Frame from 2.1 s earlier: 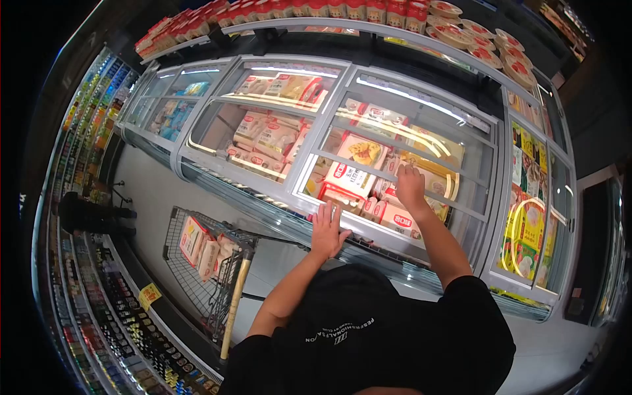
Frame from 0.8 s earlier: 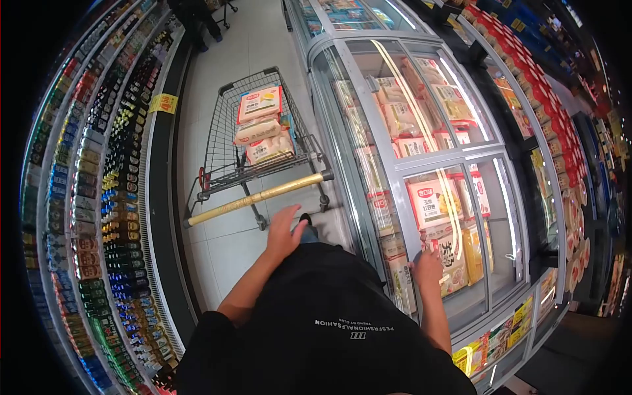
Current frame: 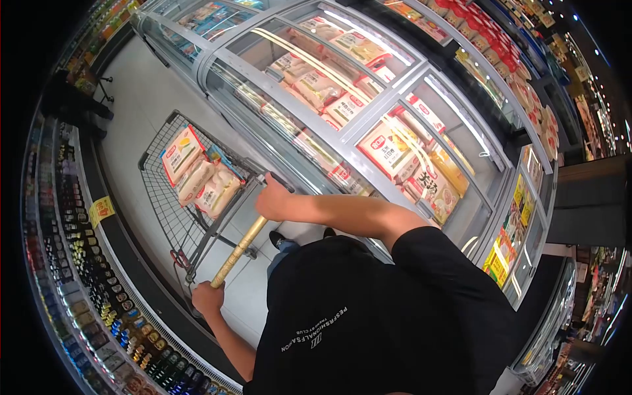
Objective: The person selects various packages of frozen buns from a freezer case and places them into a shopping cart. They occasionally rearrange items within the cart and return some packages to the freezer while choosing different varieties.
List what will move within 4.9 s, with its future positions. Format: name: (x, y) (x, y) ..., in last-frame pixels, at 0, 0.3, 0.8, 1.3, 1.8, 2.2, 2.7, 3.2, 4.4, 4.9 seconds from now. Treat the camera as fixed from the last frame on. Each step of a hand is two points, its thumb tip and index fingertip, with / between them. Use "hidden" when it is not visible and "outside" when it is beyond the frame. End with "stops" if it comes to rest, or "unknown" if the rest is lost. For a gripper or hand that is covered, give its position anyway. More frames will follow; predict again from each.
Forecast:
wire shopping cart with gold handle: (202, 197) (195, 198) (175, 178) (162, 158) (155, 138) (148, 121) (149, 109) (150, 95) (163, 72) (163, 72)
sliding glass freezer lid: (306, 79) (306, 79) (306, 79) (306, 79) (306, 79) (306, 79) (306, 79) (306, 79) (308, 58) (340, 37)
left hand: (222, 284)/(212, 289) (219, 287)/(207, 289) (192, 256)/(183, 259) (166, 225)/(159, 227) (147, 194)/(141, 196) (139, 174)/(133, 176) (139, 159)/(131, 164) (137, 140)/(129, 142) (276, 66)/(286, 60) (316, 41)/(324, 38)
right hand: (272, 211)/(273, 208) (267, 219)/(269, 210) (241, 186)/(243, 180) (213, 155)/(216, 154) (191, 124)/(192, 124) (179, 106)/(180, 107) (173, 93)/(175, 93) (176, 79)/(177, 76) (285, 69)/(289, 66) (325, 43)/(329, 41)

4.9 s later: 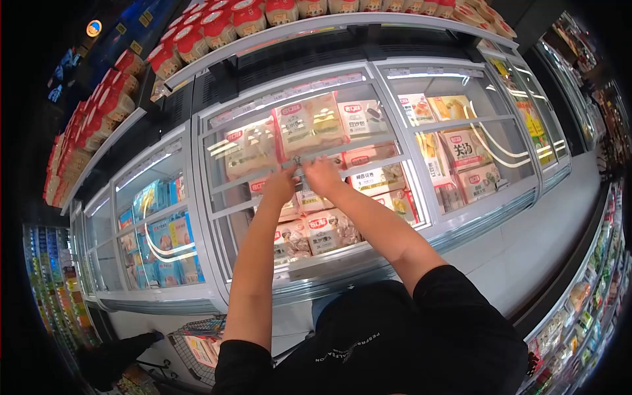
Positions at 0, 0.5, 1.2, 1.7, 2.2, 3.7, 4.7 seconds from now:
sliding glass freezer lid: (299, 143) (293, 130) (291, 129) (290, 128) (284, 117) (276, 133) (276, 133)
left hand: (296, 178)/(293, 164) (294, 166)/(290, 157) (289, 155)/(287, 145) (292, 176)/(279, 162) (282, 356)/(275, 352) (231, 380)/(234, 387) (232, 375)/(231, 374)
right hand: (313, 174)/(311, 166) (307, 159)/(304, 149) (306, 152)/(302, 144) (304, 151)/(303, 143) (302, 149)/(302, 139) (217, 360)/(207, 347) (219, 357)/(214, 352)

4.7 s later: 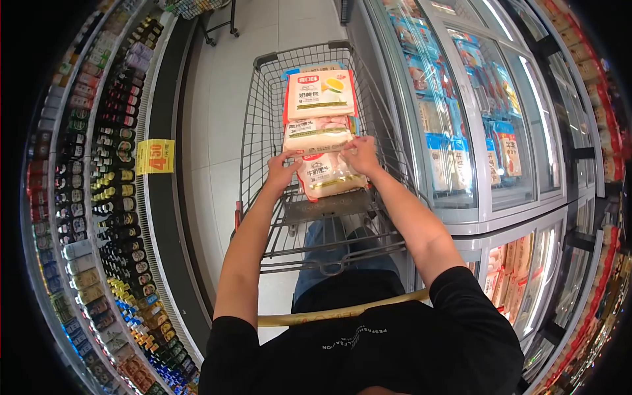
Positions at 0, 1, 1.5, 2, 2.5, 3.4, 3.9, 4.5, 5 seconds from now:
pack of purple black-rice buns: (318, 136) (327, 159) (318, 166) (353, 188) (439, 304) (506, 298) (475, 273) (483, 280) (487, 269)
left hand: (300, 163)/(295, 154) (296, 176)/(299, 180) (292, 182)/(297, 177) (296, 236)/(305, 196) (381, 378)/(389, 325) (514, 305)/(517, 295) (482, 272)/(484, 268) (489, 277)/(489, 270) (486, 324)/(494, 312)
right hand: (344, 155)/(350, 147) (352, 160)/(353, 161) (341, 183)/(354, 171) (412, 260)/(417, 202) (457, 389)/(480, 347) (513, 322)/(506, 312) (483, 290)/(471, 288) (478, 303)/(469, 305) (496, 306)/(496, 302)

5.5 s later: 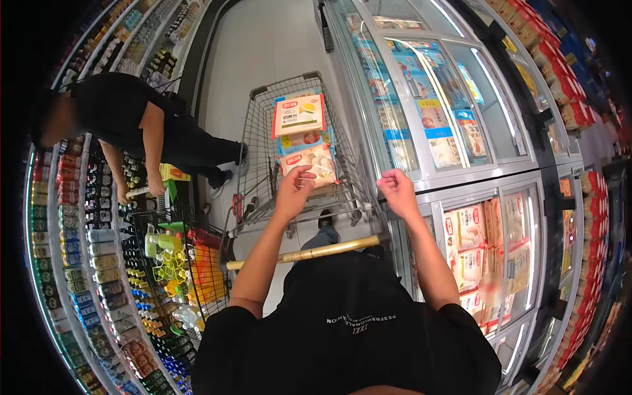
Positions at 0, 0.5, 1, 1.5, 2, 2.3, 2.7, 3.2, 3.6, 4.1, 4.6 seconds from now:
pack of yellow custard buns: (299, 115) (299, 115) (296, 112) (295, 117) (307, 114) (379, 137) (466, 254) (462, 297) (471, 305) (449, 318) (440, 321)
left hand: (312, 183)/(311, 168) (270, 141)/(269, 142) (275, 124)/(271, 129) (272, 125)/(273, 127) (280, 145)/(287, 127) (341, 178)/(351, 152) (444, 269)/(449, 254) (447, 301)/(455, 291) (462, 305)/(467, 298) (447, 324)/(452, 317) (432, 320)/(427, 311)
right hand: (379, 182)/(383, 177) (315, 136)/(323, 129) (303, 123)/(314, 115) (309, 117)/(314, 118) (342, 132)/(344, 116) (423, 188)/(425, 151) (469, 304)/(482, 282) (451, 335)/(464, 323) (470, 330)/(467, 327) (447, 326)/(446, 333) (433, 333)/(440, 340)

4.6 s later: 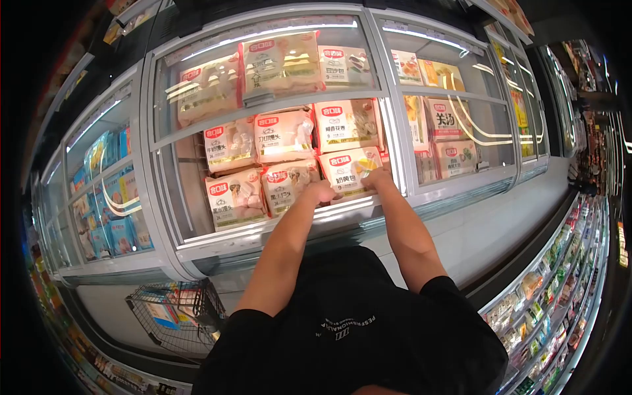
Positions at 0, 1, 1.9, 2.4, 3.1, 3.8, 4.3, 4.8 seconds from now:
red-trimmed pack of white milk buns: (196, 316) (196, 316) (196, 319) (197, 306) (202, 301) (178, 334) (163, 339) (221, 221)
left hand: (343, 195)/(332, 196) (249, 249)/(246, 240) (208, 352)/(205, 354) (198, 337)/(200, 333) (206, 325)/(205, 321) (191, 364)/(188, 359) (190, 385)/(175, 376) (208, 288)/(196, 267)
right hand: (366, 185)/(384, 167) (277, 231)/(277, 222) (190, 330)/(185, 325) (195, 311)/(187, 297) (191, 312)/(189, 297) (173, 341)/(166, 332) (175, 353)/(158, 337) (269, 247)/(266, 223)

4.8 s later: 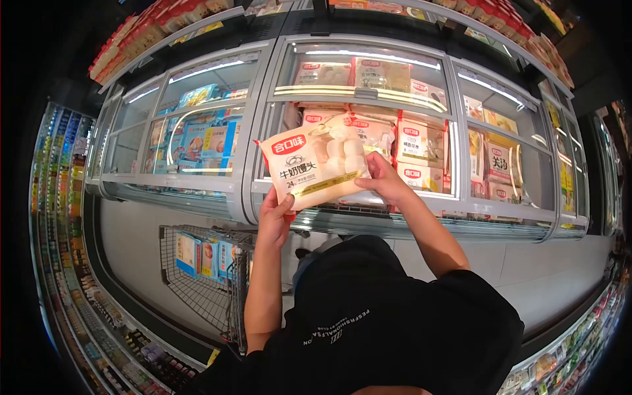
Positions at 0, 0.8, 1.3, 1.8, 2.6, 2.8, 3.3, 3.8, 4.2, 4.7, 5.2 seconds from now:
sliding glass freezer lid: (365, 76) (365, 76) (365, 76) (365, 76) (363, 97) (364, 117) (360, 138) (345, 146) (331, 152) stops
red-trimmed pack of white milk buns: (316, 162) (342, 145) (323, 130) (319, 126) stops
left hand: (291, 195)/(286, 179) (323, 162)/(318, 150) (315, 169)/(305, 154) (329, 145)/(324, 126) (366, 137)/(368, 116) (366, 156)/(369, 136) (363, 184)/(364, 170) (357, 220)/(354, 201) (269, 300)/(255, 297) (262, 353)/(257, 358) (252, 352)/(248, 355)
right hand: (356, 181)/(360, 163) (366, 155)/(370, 149) (334, 136)/(342, 132) (359, 117)/(363, 103) (380, 138)/(376, 121) (380, 156)/(376, 140) (374, 182)/(373, 169) (365, 198)/(361, 183) (281, 282)/(262, 280) (261, 270)/(256, 267) (246, 276)/(245, 270)

